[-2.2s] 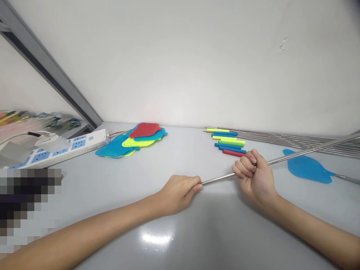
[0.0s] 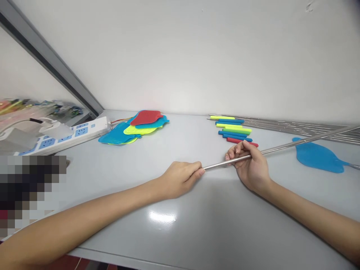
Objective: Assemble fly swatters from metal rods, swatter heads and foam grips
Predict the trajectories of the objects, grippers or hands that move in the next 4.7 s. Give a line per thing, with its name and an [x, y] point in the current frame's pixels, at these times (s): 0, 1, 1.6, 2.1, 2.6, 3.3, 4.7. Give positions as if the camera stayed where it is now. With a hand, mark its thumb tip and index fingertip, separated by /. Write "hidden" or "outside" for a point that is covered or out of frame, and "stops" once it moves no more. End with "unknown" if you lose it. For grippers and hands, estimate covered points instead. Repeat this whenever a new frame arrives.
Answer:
telescopic metal rod: [263, 152] [264, 154] [266, 158] [266, 156] [270, 159] [273, 163] [272, 157]
right hand: [247, 141]/[243, 154] [242, 143]/[234, 156] [240, 148]/[226, 158] [235, 149]/[226, 161] [234, 151]/[246, 170] [231, 154]/[240, 178] [236, 148]/[243, 170]

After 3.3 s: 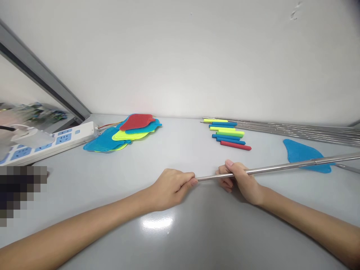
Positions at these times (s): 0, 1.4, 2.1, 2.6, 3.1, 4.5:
telescopic metal rod: [267, 170] [265, 163] [271, 179] [268, 178] [270, 184] [265, 160]
left hand: [196, 181]/[184, 189] [196, 176]/[194, 184] [195, 178]/[186, 187] [196, 183]/[187, 191] [197, 183]/[187, 191] [199, 180]/[191, 186]
right hand: [225, 161]/[235, 185] [230, 154]/[237, 177] [222, 165]/[232, 186] [222, 168]/[231, 188] [220, 171]/[229, 192] [243, 146]/[248, 169]

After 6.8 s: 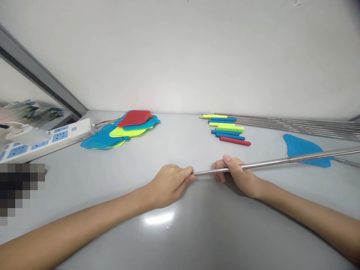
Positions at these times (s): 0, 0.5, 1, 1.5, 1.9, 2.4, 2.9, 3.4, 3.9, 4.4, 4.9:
telescopic metal rod: [261, 164] [262, 165] [264, 169] [261, 159] [255, 149] [245, 151] [244, 151] [246, 150] [248, 151] [251, 152] [253, 155]
left hand: [194, 177]/[186, 184] [195, 177]/[186, 184] [196, 177]/[187, 183] [196, 175]/[188, 183] [195, 174]/[196, 175] [195, 175]/[192, 180] [195, 175]/[190, 180] [193, 176]/[188, 181] stops
right hand: [223, 155]/[225, 181] [222, 157]/[225, 182] [220, 160]/[224, 183] [219, 154]/[222, 179] [223, 147]/[228, 167] [242, 136]/[242, 153] [237, 137]/[237, 152] [232, 139]/[228, 157] [230, 142]/[230, 164] [228, 144]/[232, 169] [228, 145]/[231, 172]

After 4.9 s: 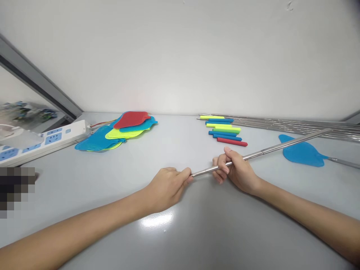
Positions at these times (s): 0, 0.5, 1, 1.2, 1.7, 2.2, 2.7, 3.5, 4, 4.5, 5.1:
telescopic metal rod: [250, 156] [251, 157] [254, 160] [255, 160] [259, 164] [264, 148] [273, 199] [273, 211] [270, 208] [273, 200] [260, 186]
left hand: [191, 179]/[186, 184] [191, 179]/[185, 184] [191, 180]/[186, 185] [191, 180]/[186, 185] [192, 181]/[186, 187] [189, 171]/[185, 184] [195, 183]/[200, 190] [196, 191]/[187, 195] [194, 190]/[186, 194] [194, 186]/[186, 193] [187, 181]/[185, 191]
right hand: [225, 146]/[229, 173] [227, 145]/[229, 173] [225, 149]/[226, 177] [224, 151]/[226, 177] [223, 154]/[224, 181] [220, 167]/[213, 164] [223, 195]/[206, 197] [210, 195]/[210, 208] [206, 189]/[205, 199] [204, 185]/[208, 190] [195, 180]/[196, 185]

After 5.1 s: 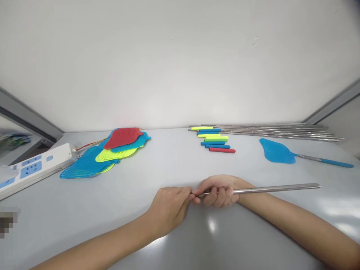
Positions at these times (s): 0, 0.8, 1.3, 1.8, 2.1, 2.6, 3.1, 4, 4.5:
telescopic metal rod: [251, 191] [243, 188] [247, 192] [253, 199] [254, 200] [257, 201] [259, 202] [256, 200] [259, 201]
left hand: [188, 195]/[187, 205] [188, 185]/[179, 187] [186, 187]/[179, 194] [186, 205]/[183, 214] [184, 207]/[185, 215] [187, 207]/[186, 216] [186, 207]/[186, 216] [192, 206]/[187, 214] [191, 201]/[186, 212]
right hand: [195, 193]/[198, 199] [199, 181]/[206, 190] [198, 185]/[212, 187] [199, 201]/[215, 205] [198, 204]/[214, 206] [198, 205]/[214, 208] [196, 205]/[212, 208] [199, 201]/[213, 208] [201, 201]/[211, 212]

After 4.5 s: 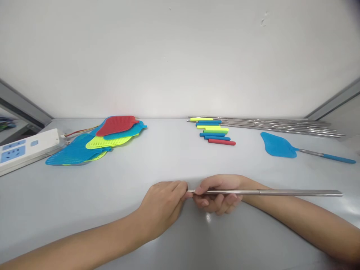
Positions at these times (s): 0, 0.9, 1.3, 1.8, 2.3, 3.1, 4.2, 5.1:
telescopic metal rod: [259, 192] [240, 162] [233, 160] [235, 162] [237, 162] [227, 158] [234, 158] [241, 161]
left hand: [186, 192]/[180, 203] [186, 184]/[183, 193] [185, 186]/[181, 195] [186, 190]/[178, 200] [188, 189]/[180, 199] [190, 189]/[190, 193] [185, 189]/[177, 199] [185, 190]/[178, 200]
right hand: [197, 192]/[207, 203] [214, 155]/[211, 176] [208, 153]/[206, 173] [201, 164]/[216, 183] [201, 162]/[208, 189] [208, 154]/[215, 174] [210, 156]/[222, 177] [206, 161]/[214, 187]

